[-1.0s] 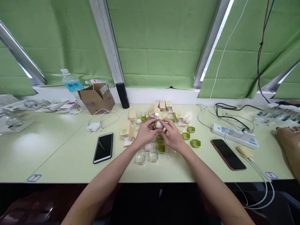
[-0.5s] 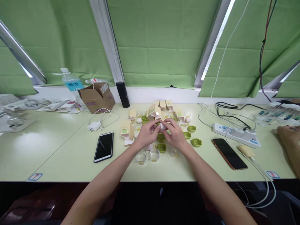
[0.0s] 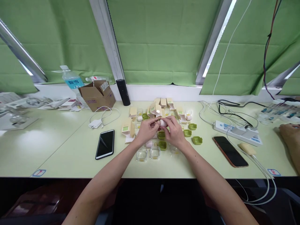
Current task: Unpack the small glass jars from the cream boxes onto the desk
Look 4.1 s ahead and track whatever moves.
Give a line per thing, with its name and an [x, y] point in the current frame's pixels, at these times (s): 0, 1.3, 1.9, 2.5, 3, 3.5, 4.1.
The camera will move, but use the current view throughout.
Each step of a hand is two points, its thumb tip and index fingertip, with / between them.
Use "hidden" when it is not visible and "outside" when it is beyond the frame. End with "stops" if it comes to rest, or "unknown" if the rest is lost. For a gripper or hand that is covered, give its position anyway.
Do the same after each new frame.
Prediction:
small pale pink cylindrical jar: [163, 123] [166, 120] [167, 152] [166, 156] stops
small square container with green top: [158, 122] [146, 112] [151, 115] [153, 117] [154, 117] [160, 122] [161, 125]
left hand: [160, 123]/[163, 119] [147, 117]/[144, 108] [152, 120]/[150, 111] [153, 121]/[151, 112] [154, 122]/[152, 113] [161, 128]/[160, 118] [158, 126]/[159, 130]
right hand: [163, 126]/[160, 120] [165, 123]/[165, 118] [167, 155]/[166, 150] [165, 161]/[164, 151] [185, 125]/[184, 122] [161, 128]/[158, 117] [162, 129]/[161, 119]

